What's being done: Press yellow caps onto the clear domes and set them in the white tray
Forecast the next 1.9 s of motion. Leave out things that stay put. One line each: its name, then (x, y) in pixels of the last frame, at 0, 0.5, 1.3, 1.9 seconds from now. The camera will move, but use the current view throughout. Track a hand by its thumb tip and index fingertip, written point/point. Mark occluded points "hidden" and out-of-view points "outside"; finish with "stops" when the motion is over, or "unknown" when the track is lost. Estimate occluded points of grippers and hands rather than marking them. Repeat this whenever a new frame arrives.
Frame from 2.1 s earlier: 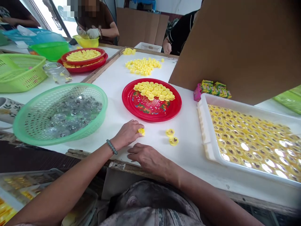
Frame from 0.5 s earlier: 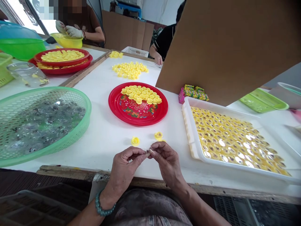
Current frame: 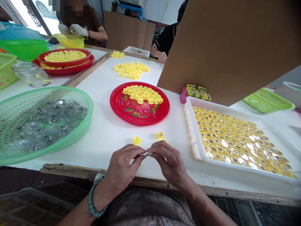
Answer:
clear dome with picture: (146, 154) (140, 150) (137, 140) (138, 141)
left hand: (144, 154)/(148, 153) (140, 148)/(139, 151) (136, 137)/(139, 137) (140, 139)/(137, 139)
right hand: (155, 153)/(148, 152) (141, 155)/(140, 148) (139, 144)/(136, 141) (138, 144)/(139, 145)

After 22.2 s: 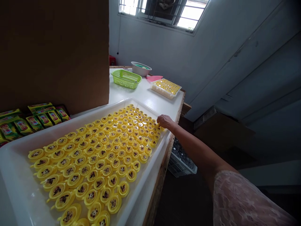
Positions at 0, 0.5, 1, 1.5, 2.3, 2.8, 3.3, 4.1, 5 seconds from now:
right hand: (157, 124)/(158, 123) (168, 112)/(163, 110) outside outside outside outside unknown

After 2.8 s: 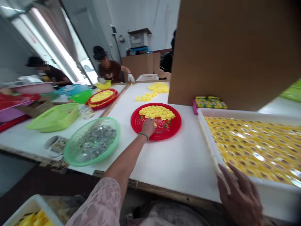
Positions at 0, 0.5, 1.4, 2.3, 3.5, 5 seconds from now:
empty yellow cap: (155, 124) (153, 126) (153, 126) (153, 126) (154, 125) (181, 145)
handful of clear domes: hidden hidden (89, 136) (170, 166) (177, 163) (177, 163)
left hand: (156, 126)/(156, 122) (99, 144)/(93, 132) (100, 144)/(101, 136) (167, 168)/(166, 157) (156, 126)/(155, 120) (183, 149)/(181, 149)
right hand: (219, 178)/(221, 165) (135, 151)/(130, 140) (98, 142)/(97, 137) (175, 171)/(170, 156) (175, 148)/(171, 147) (189, 147)/(188, 145)

